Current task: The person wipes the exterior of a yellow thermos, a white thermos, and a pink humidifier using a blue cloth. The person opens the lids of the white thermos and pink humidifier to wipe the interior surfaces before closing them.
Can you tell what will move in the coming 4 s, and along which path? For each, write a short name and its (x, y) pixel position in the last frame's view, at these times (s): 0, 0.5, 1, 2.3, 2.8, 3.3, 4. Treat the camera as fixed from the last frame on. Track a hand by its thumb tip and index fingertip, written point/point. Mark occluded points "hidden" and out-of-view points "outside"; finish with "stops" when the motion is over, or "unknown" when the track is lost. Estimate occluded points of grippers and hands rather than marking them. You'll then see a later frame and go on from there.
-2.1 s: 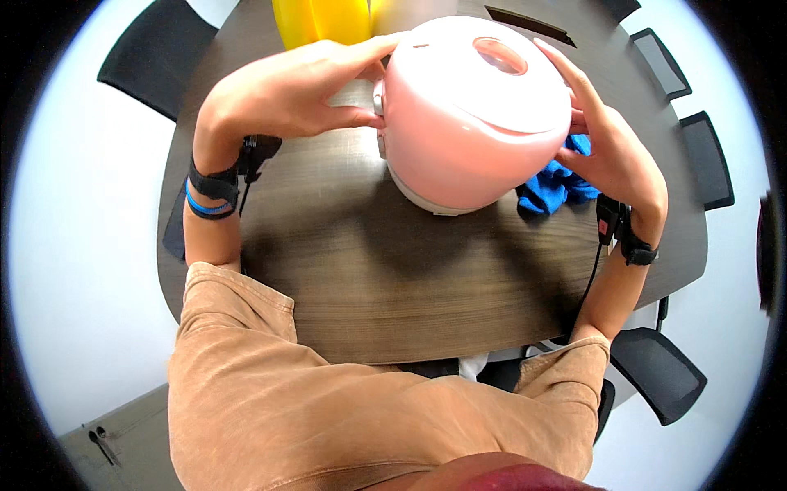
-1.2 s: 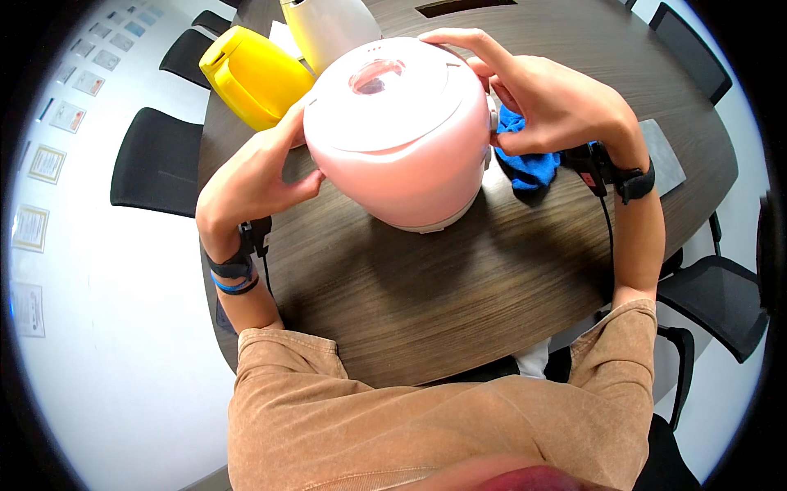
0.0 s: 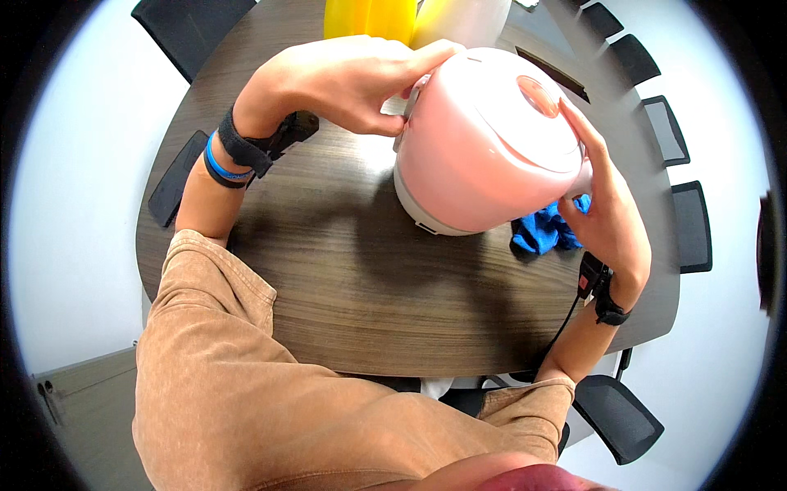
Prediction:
pink domed lid with grey handles: (502, 123) (505, 124) (502, 121) (508, 127) (503, 121) (502, 123) (512, 90)
left hand: (397, 110)/(453, 58) (412, 112)/(458, 51) (409, 105)/(457, 64) (409, 115)/(462, 63) (410, 128)/(448, 66) (365, 108)/(422, 67) (443, 140)/(458, 39)
right hand: (565, 191)/(564, 109) (556, 205)/(567, 112) (556, 202)/(563, 107) (560, 199)/(571, 109) (547, 192)/(564, 102) (551, 188)/(562, 102) (524, 177)/(577, 77)

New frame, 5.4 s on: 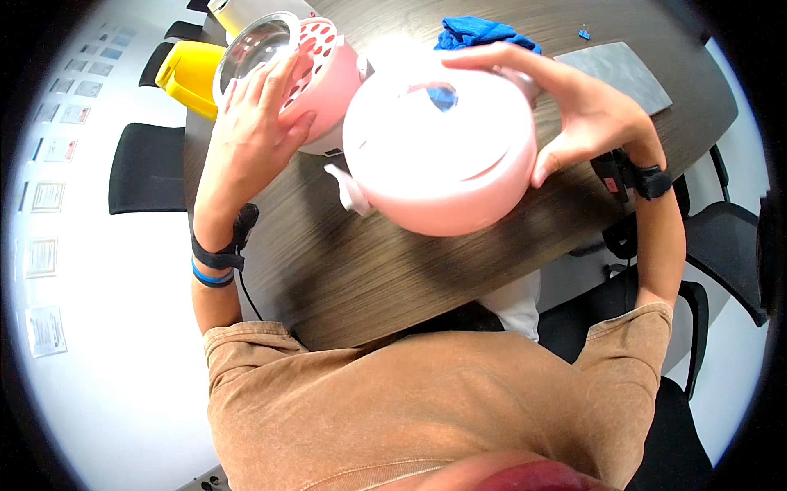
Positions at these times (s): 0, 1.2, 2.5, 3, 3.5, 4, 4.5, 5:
pink domed lid with grey handles: (439, 145) (425, 131) (438, 122) (422, 98) (426, 108) (438, 119) (435, 99) (430, 98)
stainless steel bowl: (256, 55) outside (368, 47) stops
blue cloth: (484, 34) (484, 34) (476, 38) outside (399, 59) (378, 69) (421, 36) (489, 61)
left hand: (306, 114)/(300, 49) (339, 45)/(359, 23) (430, 169)/(470, 99) (426, 146)/(421, 68) (425, 138)/(386, 61) (422, 148)/(403, 63) (417, 149)/(392, 56) (421, 152)/(396, 54)
right hand: (543, 197)/(455, 62) (491, 153)/(440, 81) (506, 72)/(488, 35) (513, 10)/outside (420, 77)/(383, 36) (422, 87)/(379, 70) (435, 51)/(405, 28) (507, 68)/(491, 44)

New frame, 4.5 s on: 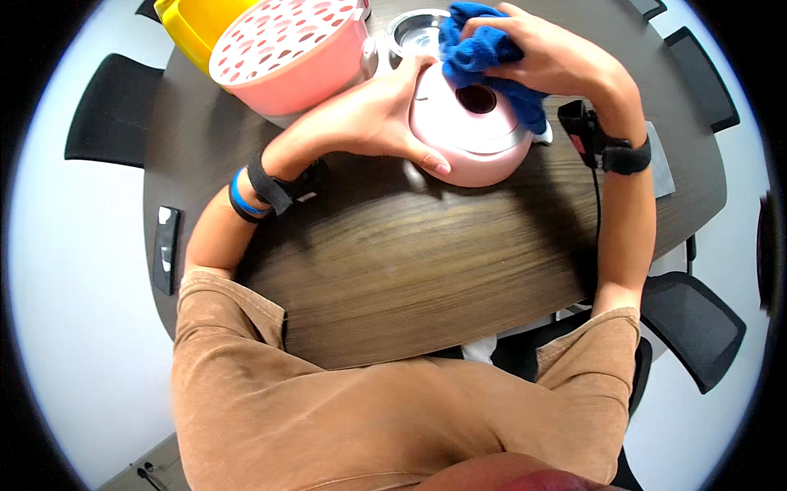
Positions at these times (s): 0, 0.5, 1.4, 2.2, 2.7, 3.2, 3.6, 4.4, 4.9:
pink domed lid with grey handles: (472, 125) (468, 122) (462, 135) (458, 150) (470, 144) (459, 150) (451, 159) (456, 152) (455, 153)
blue cloth: (489, 59) (544, 111) (552, 115) (551, 108) (551, 108) (575, 128) (561, 146) (550, 182) (552, 184)
left hand: (440, 173)/(437, 61) (444, 177)/(444, 61) (428, 173)/(449, 73) (427, 180)/(454, 81) (447, 147)/(493, 64) (448, 106)/(512, 87) (469, 141)/(493, 81) (438, 169)/(491, 79) (451, 143)/(487, 75)
right hand: (489, 75)/(466, 39) (551, 119)/(545, 91) (538, 78)/(529, 32) (481, 155)/(432, 100) (512, 93)/(504, 68) (554, 110)/(564, 61) (556, 92)/(561, 72) (499, 93)/(507, 70) (501, 99)/(500, 82)

